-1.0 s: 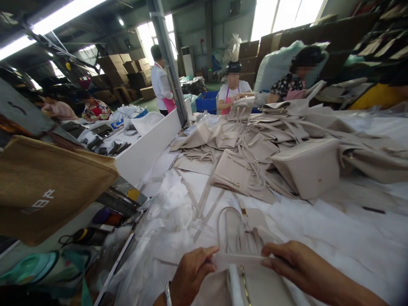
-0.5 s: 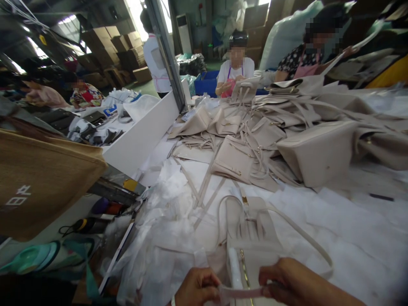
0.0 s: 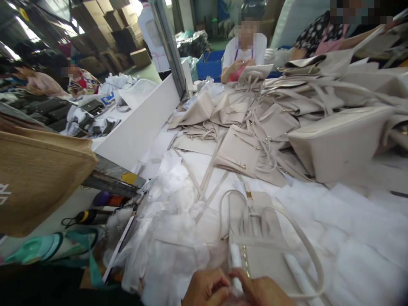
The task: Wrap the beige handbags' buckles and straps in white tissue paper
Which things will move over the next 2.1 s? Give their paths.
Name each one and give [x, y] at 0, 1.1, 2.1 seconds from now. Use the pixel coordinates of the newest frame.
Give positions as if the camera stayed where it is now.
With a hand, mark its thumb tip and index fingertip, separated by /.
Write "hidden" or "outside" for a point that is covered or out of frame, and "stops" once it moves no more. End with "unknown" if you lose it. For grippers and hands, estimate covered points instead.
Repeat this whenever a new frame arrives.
beige handbag with long strap: [258, 253] [258, 259] outside
white tissue paper strip: [232, 293] [208, 249] [205, 285]
left hand: [228, 292]/[230, 295] [203, 250]/[207, 254] [189, 285]/[192, 288]
right hand: [242, 303]/[231, 281] [211, 256]/[213, 253] [297, 276]/[257, 240]

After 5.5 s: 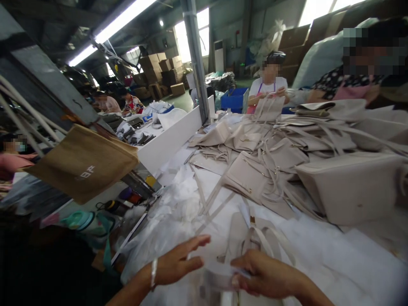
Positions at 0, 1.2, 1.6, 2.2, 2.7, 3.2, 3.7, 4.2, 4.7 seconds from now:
beige handbag with long strap: [250, 259] [254, 256] [252, 280] [249, 279] [245, 283] [239, 292] [241, 287] [250, 265] [254, 260]
white tissue paper strip: [220, 276] [195, 292] outside outside outside outside [199, 303] [214, 272] [228, 249]
left hand: [199, 266]/[206, 247] [184, 295]/[180, 305] [179, 302]/outside outside outside outside [189, 299]/outside [205, 269]/[207, 280] [222, 246]/[223, 255]
right hand: [235, 284]/[243, 294] [229, 271]/[226, 278] [219, 284]/[218, 286] outside outside [205, 305]/outside [216, 294]/[211, 281] [227, 258]/[226, 259] [236, 245]/[237, 251]

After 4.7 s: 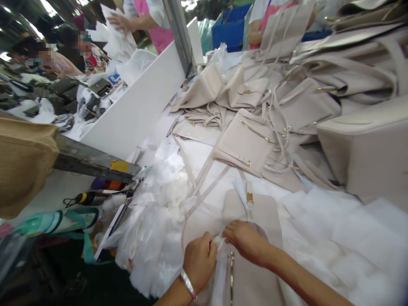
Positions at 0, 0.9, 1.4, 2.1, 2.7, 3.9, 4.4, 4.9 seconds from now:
beige handbag with long strap: [250, 255] [256, 263] [259, 265] [253, 276] [246, 274] [250, 272] [247, 270] [247, 273]
white tissue paper strip: [219, 242] [244, 224] [254, 228] [238, 242] [241, 224] [234, 221] [230, 222] [233, 216]
left hand: [211, 241]/[212, 250] [239, 226]/[237, 227] [251, 228]/[247, 230] [234, 259]/[235, 255] [229, 220]/[237, 210] [259, 224]/[257, 223] [225, 233]/[227, 231] [233, 219]/[235, 230]
right hand: [229, 237]/[230, 242] [256, 231]/[250, 232] [259, 230]/[259, 235] [261, 226]/[262, 233] [270, 238]/[269, 247] [268, 236]/[260, 233] [269, 244]/[266, 248] [259, 242]/[252, 236]

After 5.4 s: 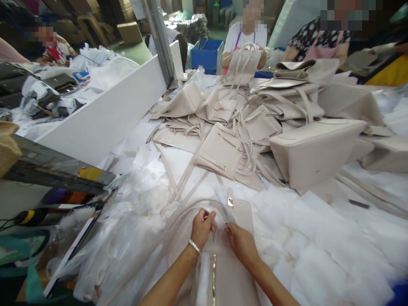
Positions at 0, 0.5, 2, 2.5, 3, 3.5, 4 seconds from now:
beige handbag with long strap: [226, 263] [226, 259] [229, 238] [232, 241] [227, 243] [223, 239] [228, 257]
white tissue paper strip: [214, 214] [219, 204] [206, 213] [222, 216] [191, 228] [200, 215] [206, 225]
left hand: [214, 211]/[214, 218] [219, 205]/[221, 211] [210, 226]/[216, 234] [231, 245]/[234, 242] [199, 222]/[204, 228] [191, 205]/[199, 212] [214, 222]/[220, 226]

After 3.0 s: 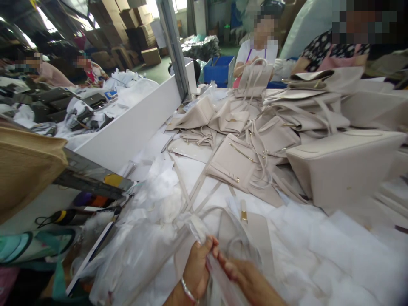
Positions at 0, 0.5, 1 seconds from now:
beige handbag with long strap: [242, 263] [238, 259] [244, 280]
white tissue paper strip: [204, 242] [213, 229] [219, 241]
left hand: [212, 237]/[218, 244] [204, 217]/[212, 226] [228, 238]/[234, 243]
right hand: [229, 260]/[227, 268] [238, 249]/[231, 237] [245, 272]/[233, 255]

